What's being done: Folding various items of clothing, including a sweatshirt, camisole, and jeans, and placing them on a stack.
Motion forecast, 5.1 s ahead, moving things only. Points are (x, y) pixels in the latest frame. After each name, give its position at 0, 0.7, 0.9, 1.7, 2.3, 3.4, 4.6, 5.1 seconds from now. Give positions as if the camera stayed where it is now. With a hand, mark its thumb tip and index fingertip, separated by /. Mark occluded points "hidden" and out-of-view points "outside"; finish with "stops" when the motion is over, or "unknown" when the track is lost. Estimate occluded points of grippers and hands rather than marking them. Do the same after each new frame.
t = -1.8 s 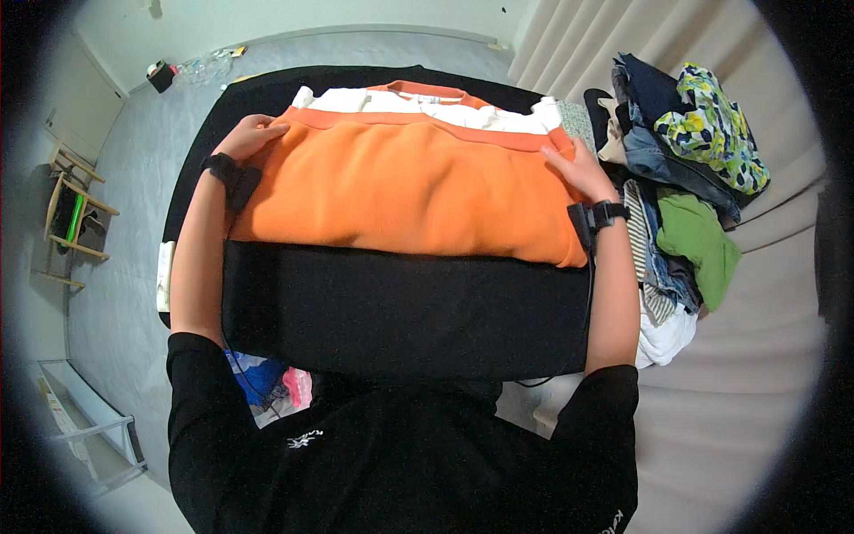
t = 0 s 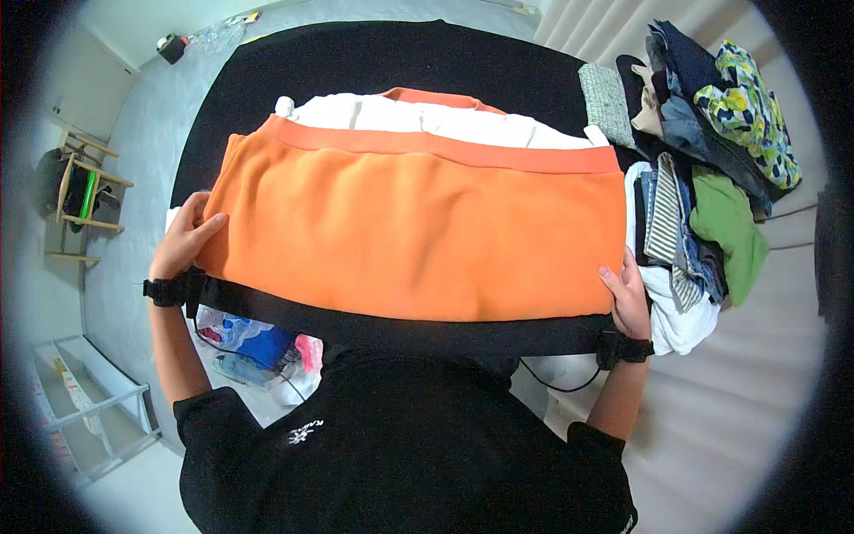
orange sweatshirt with white hem: (420, 216) (503, 232) (513, 234) (445, 221) (422, 224) (426, 213) (430, 209) (412, 206)
left hand: (222, 216)/(220, 198) (470, 187)/(487, 173) (421, 143)/(436, 122) (249, 154)/(300, 135) (264, 236)/(254, 175) (254, 148)/(247, 144) (313, 102)/(316, 104) (389, 139)/(389, 138)
right hand: (602, 266)/(607, 236) (601, 271)/(615, 246) (604, 270)/(612, 259) (515, 297)/(520, 234) (604, 244)/(613, 214) (591, 194)/(602, 161) (523, 127)/(523, 97) (488, 138)/(485, 129)

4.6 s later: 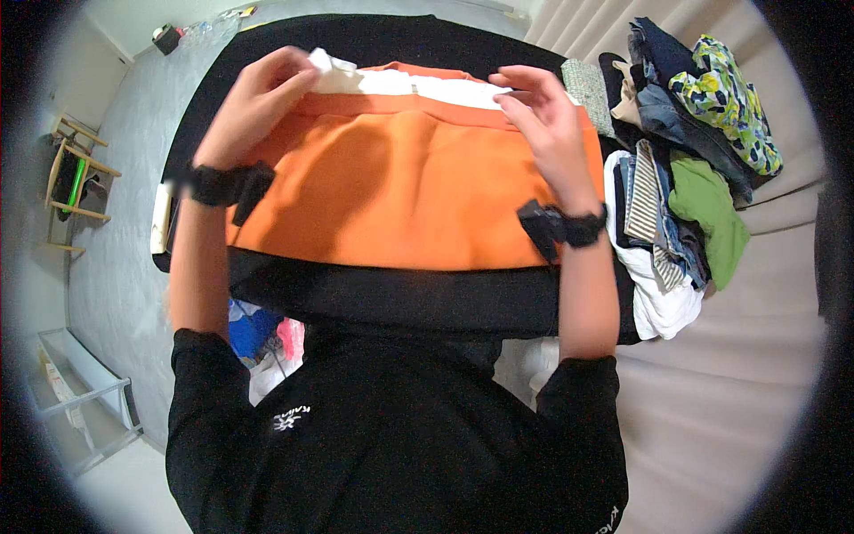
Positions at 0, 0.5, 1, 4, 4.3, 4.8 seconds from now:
orange sweatshirt with white hem: (416, 174) (399, 171) stops
left hand: (311, 77)/(313, 80) (380, 116)/(379, 116) (319, 103)/(315, 83) unknown
right hand: (505, 104)/(505, 78) (472, 122)/(470, 114) (464, 134)/(457, 133) (463, 137)/(455, 134) (462, 140)/(455, 136) (577, 147)/(573, 135)

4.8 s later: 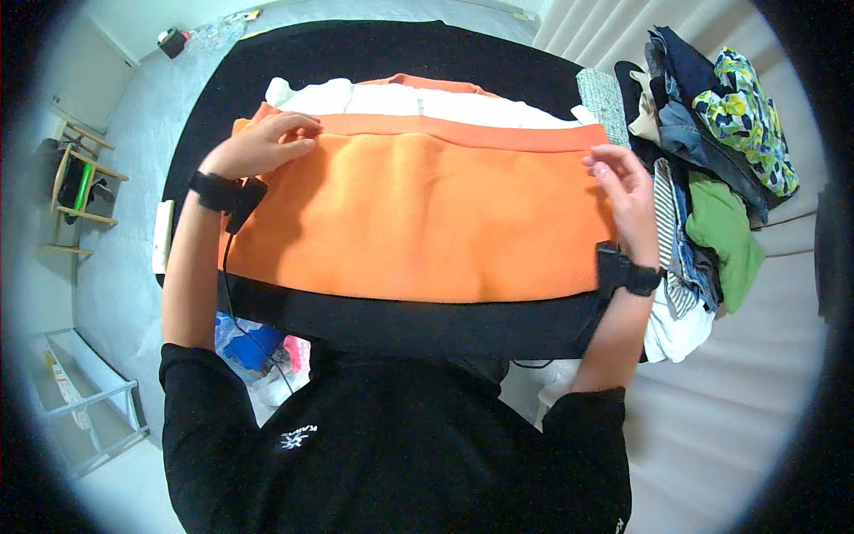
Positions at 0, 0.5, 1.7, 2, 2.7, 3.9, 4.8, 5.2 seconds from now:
orange sweatshirt with white hem: (424, 200) (420, 196) (429, 189) (405, 202) (334, 186) (309, 154) (411, 197) (437, 176)
left hand: (306, 146)/(315, 127) (258, 137)/(245, 124) (264, 220)/(270, 189) (322, 257)/(333, 230) (230, 193)/(222, 165) (236, 159)/(242, 159) (314, 184)/(333, 155) (295, 170)/(322, 104)
right hand: (594, 169)/(589, 154) (590, 175)/(605, 153) (600, 241)/(606, 216) (616, 240)/(624, 208) (416, 190)/(448, 144) (336, 183)/(383, 145) (470, 233)/(499, 193) (510, 253)/(553, 172)

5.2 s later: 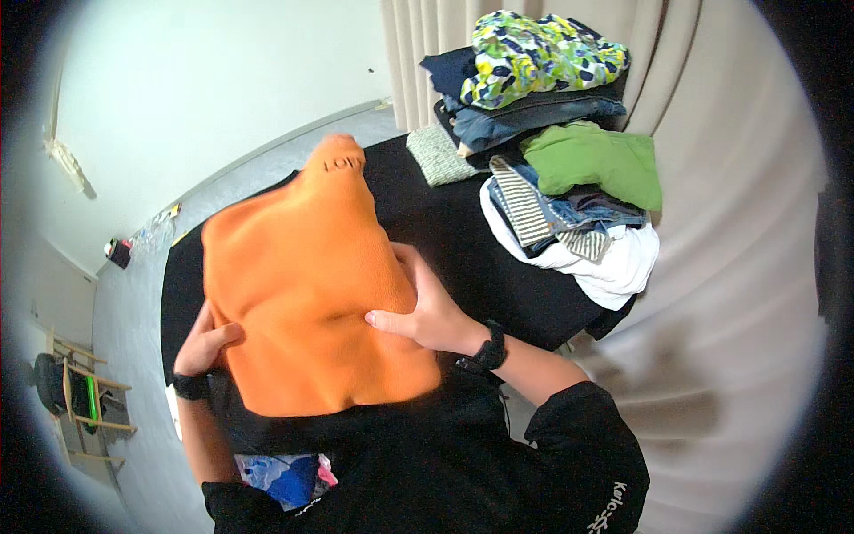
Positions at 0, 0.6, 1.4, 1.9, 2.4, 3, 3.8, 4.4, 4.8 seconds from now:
orange sweatshirt with white hem: (314, 294) (582, 14) (578, 36) (564, 27) (560, 44) (554, 48) stops
blue Colorado sweatshirt: (294, 483) (294, 483) (294, 483) (294, 483) (294, 483) (294, 483) (294, 483) (294, 483) (276, 492)
left hand: (237, 330)/(236, 281) (290, 228)/(298, 216) (308, 281)/(312, 276) (303, 283)/(307, 280) (304, 283)/(307, 280) (307, 280)/(311, 284) (222, 421)/(229, 424) (304, 486)/(295, 496) (300, 482)/(292, 495)
right hand: (370, 316)/(379, 245) (606, 43)/(615, 42) (601, 44)/(613, 50) (594, 25)/(582, 20) (576, 55)/(578, 59) (536, 152)/(549, 129) (307, 396)/(300, 385) (311, 376)/(305, 370) (311, 377)/(306, 372)

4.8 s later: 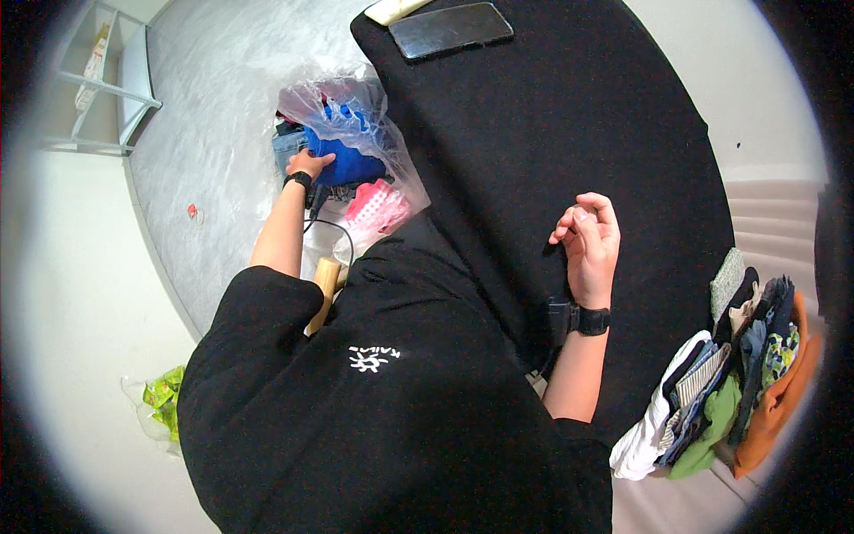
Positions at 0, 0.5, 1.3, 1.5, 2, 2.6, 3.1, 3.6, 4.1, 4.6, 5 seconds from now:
blue Colorado sweatshirt: (344, 160) (352, 157) (687, 104) (675, 215) (649, 200) (692, 210) (681, 219) (666, 223) (668, 236) (639, 235) (635, 234)
left hand: (331, 160)/(307, 153) (326, 140)/(316, 142) outside (607, 129)/(611, 117) (610, 117)/(603, 112) (598, 156)/(591, 139) (634, 208)/(625, 205) (604, 133)/(602, 112) (527, 203)/(547, 215) (572, 133)/(585, 125) (564, 129)/(595, 156)
right hand: (578, 209)/(577, 196) (639, 217)/(636, 205) (696, 252)/(672, 223) (700, 285)/(674, 253) (661, 246)/(683, 242) (604, 231)/(630, 205) (619, 262)/(641, 245) (594, 286)/(600, 269) (608, 309)/(624, 296) (560, 350)/(590, 308) (555, 321)/(573, 288)

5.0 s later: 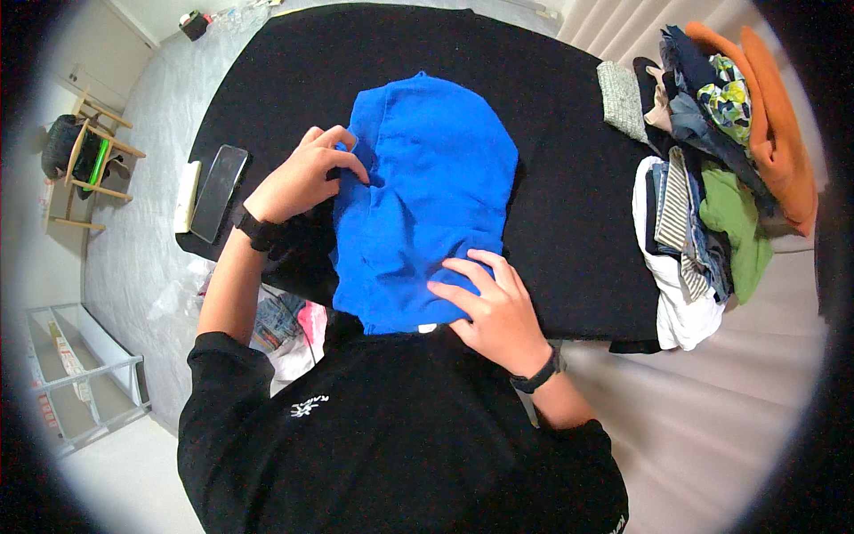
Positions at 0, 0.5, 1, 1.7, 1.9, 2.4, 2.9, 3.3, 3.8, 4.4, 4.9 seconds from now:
blue Colorado sweatshirt: (422, 207) (477, 172) (480, 85) (425, 146) (441, 127) (409, 140) (430, 137) (410, 122) (400, 140) (406, 137) (413, 133)
left hand: (327, 181)/(365, 171) (396, 7)/outside unknown
right hand: (456, 316)/(435, 285) (639, 206)/(631, 185) (723, 109)/(701, 80) (538, 211)/(545, 178) (616, 127)/(620, 89) (520, 127)/(533, 112) (506, 149)/(500, 137) (467, 192)/(483, 152) (517, 146)/(503, 130) (508, 87)/(510, 87) (570, 212)/(578, 201)

